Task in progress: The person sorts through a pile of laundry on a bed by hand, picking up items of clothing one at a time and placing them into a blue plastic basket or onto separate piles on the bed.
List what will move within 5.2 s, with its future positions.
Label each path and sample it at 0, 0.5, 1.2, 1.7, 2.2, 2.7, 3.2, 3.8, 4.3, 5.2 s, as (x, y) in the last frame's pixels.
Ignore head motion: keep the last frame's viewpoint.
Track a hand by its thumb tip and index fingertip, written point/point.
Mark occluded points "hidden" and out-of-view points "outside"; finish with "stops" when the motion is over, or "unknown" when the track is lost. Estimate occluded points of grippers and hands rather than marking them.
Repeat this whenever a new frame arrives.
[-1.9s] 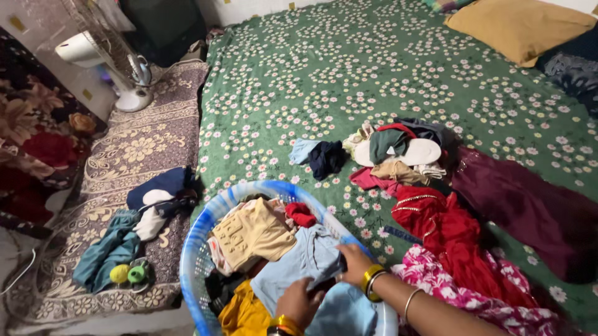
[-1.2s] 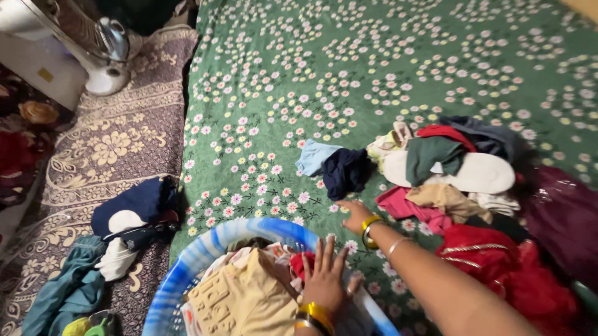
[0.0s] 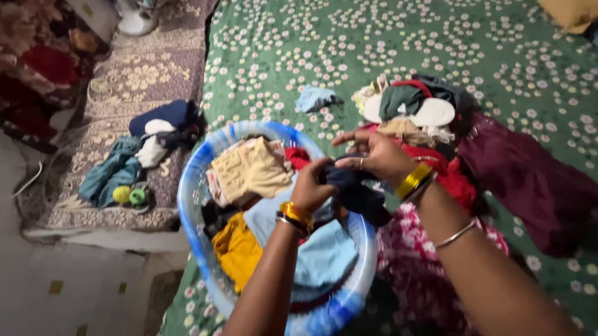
navy blue small garment: (355, 192) (363, 202) (322, 204) (338, 184) (327, 219) (321, 219) (322, 213) (329, 235) (331, 225) (328, 243)
left hand: (337, 189)/(337, 165) (335, 230)/(328, 207) (258, 225)/(248, 210) (271, 193)/(262, 183) (280, 218)/(274, 200) (262, 218)/(253, 195) (248, 214)/(246, 208) (324, 214)/(321, 196) (282, 199)/(289, 190) (272, 221)/(320, 220)
right hand: (346, 165)/(338, 147) (378, 172)/(380, 163) (415, 160)/(403, 150) (423, 164)/(390, 158) (373, 197)/(376, 191) (392, 201)/(386, 175) (391, 183)/(395, 173) (329, 195)/(321, 198) (337, 196)/(339, 175) (343, 219)/(338, 208)

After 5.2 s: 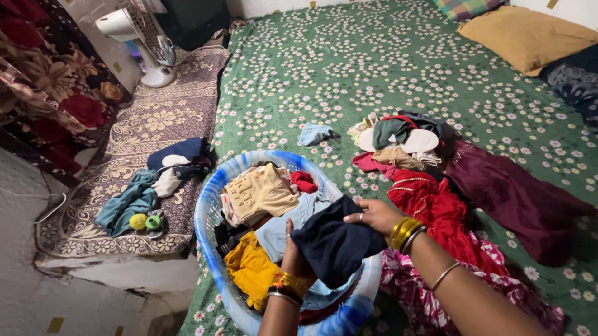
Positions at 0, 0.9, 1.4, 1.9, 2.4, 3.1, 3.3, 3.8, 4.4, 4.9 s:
navy blue small garment: (336, 241) (327, 239) (309, 211) (303, 168) (304, 176) stops
pink small garment: (372, 164) (372, 164) (372, 164) (372, 164) (372, 164) (372, 164) (372, 164) (372, 164) (342, 182) (358, 171)
left hand: (288, 221)/(329, 219) (298, 222)/(320, 234) (288, 204)/(294, 209) (301, 175)/(298, 163) (305, 193)/(297, 175) (321, 168)/(311, 155) (345, 159)/(341, 148) (345, 173)/(344, 163) (342, 173)/(348, 166) (345, 165)/(349, 140)
right hand: (349, 218)/(343, 211) (333, 226)/(334, 229) (309, 209)/(318, 188) (309, 170)/(313, 162) (315, 189)/(310, 179) (346, 175)/(340, 169) (365, 180)/(359, 172) (368, 187)/(368, 171) (407, 122)/(390, 116) (381, 142)/(372, 138)

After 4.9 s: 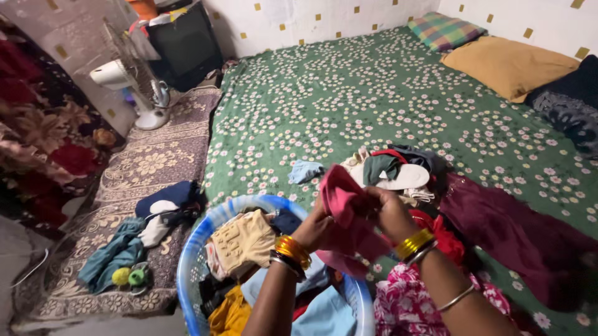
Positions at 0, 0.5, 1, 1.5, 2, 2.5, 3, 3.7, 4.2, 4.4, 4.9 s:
pink small garment: (349, 217) (334, 236) (320, 297) (300, 290) (301, 307) (298, 313) (316, 290) (317, 301) (308, 311) (311, 296) (270, 250)
left hand: (332, 217)/(334, 191) (277, 208)/(272, 191) (284, 284)/(283, 254) (281, 294)/(282, 255) (265, 300)/(277, 259) (271, 304)/(270, 258) (260, 288)/(266, 268) (260, 272)/(264, 275) (295, 289)/(284, 283) (282, 296)/(272, 281) (250, 274)/(246, 255)
right hand: (366, 195)/(357, 190) (374, 206)/(365, 199) (364, 264)/(360, 243) (376, 261)/(370, 250) (340, 282)/(334, 290) (333, 305)/(322, 306) (359, 270)/(353, 248) (343, 264)/(356, 261) (317, 286)/(306, 281) (330, 286)/(325, 266) (280, 239)/(280, 230)

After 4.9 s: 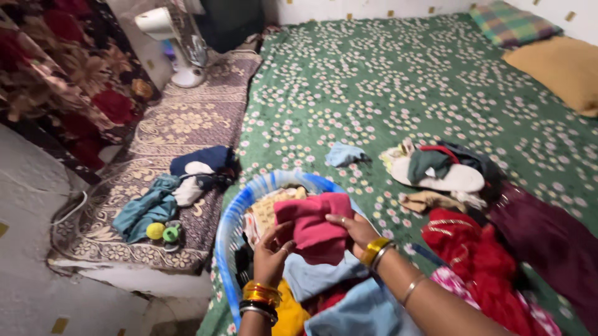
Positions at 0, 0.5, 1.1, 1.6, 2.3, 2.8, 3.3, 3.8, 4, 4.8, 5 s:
pink small garment: (315, 226) (284, 209) (284, 209) (283, 211) (274, 217) stops
cream printed baby pants: (468, 199) (468, 199) (468, 199) (468, 199) (468, 199) (468, 199) (468, 199) (468, 199) (468, 199) (450, 189) (477, 196)
left hand: (293, 247)/(290, 227) (277, 214)/(253, 201) (267, 218)/(262, 193) (300, 233)/(279, 202) (336, 232)/(323, 201) (411, 283)/(409, 243) (456, 322)/(449, 276) (450, 279)/(440, 241) (438, 253)/(426, 221) (421, 232)/(412, 207) (442, 217)/(431, 192)
right hand: (329, 217)/(326, 207) (300, 239)/(305, 206) (296, 223)/(292, 194) (292, 241)/(292, 206) (340, 240)/(338, 211) (429, 280)/(437, 248) (475, 308)/(483, 275) (477, 260)/(485, 232) (465, 243)/(469, 219) (449, 203)/(447, 194) (469, 192)/(462, 188)

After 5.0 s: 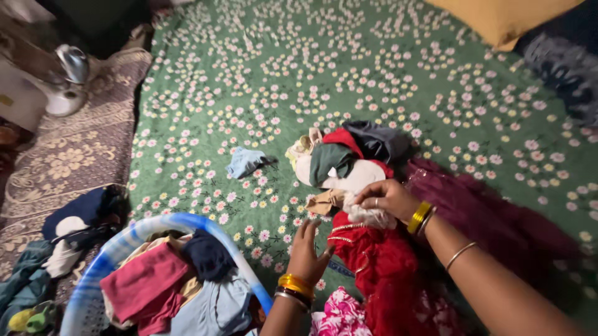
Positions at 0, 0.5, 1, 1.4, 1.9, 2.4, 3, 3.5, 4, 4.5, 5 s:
cream printed baby pants: (369, 214) (332, 275) (319, 284) outside outside outside outside outside outside outside outside
left hand: (333, 247)/(318, 219) (325, 279)/(323, 254) (298, 312)/(307, 305) (294, 303)/(312, 292) outside/(299, 334) outside outside outside/(104, 333) outside (270, 321)/(267, 290) (306, 273)/(304, 250)
right hand: (364, 206)/(358, 201) (348, 220)/(313, 182) (347, 221)/(306, 200) outside outside outside/(237, 323) outside/(260, 318) outside outside (283, 318)/(280, 303) (355, 229)/(353, 222)

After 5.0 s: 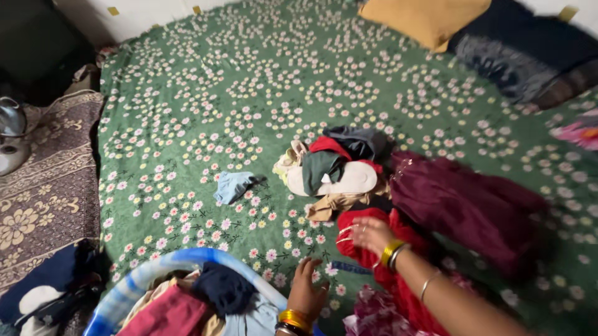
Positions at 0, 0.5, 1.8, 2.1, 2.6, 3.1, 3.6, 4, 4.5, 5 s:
white oval cloth pad: (340, 179) (338, 177) outside outside outside outside outside outside outside outside
left hand: (328, 282)/(320, 259) (316, 284)/(310, 263) outside outside outside outside outside outside (311, 292)/(310, 274) (305, 252)/(306, 242)
right hand: (358, 227)/(354, 222) (366, 190)/(359, 178) outside outside outside/(328, 321) outside outside outside (331, 291)/(320, 280) (339, 228)/(332, 216)

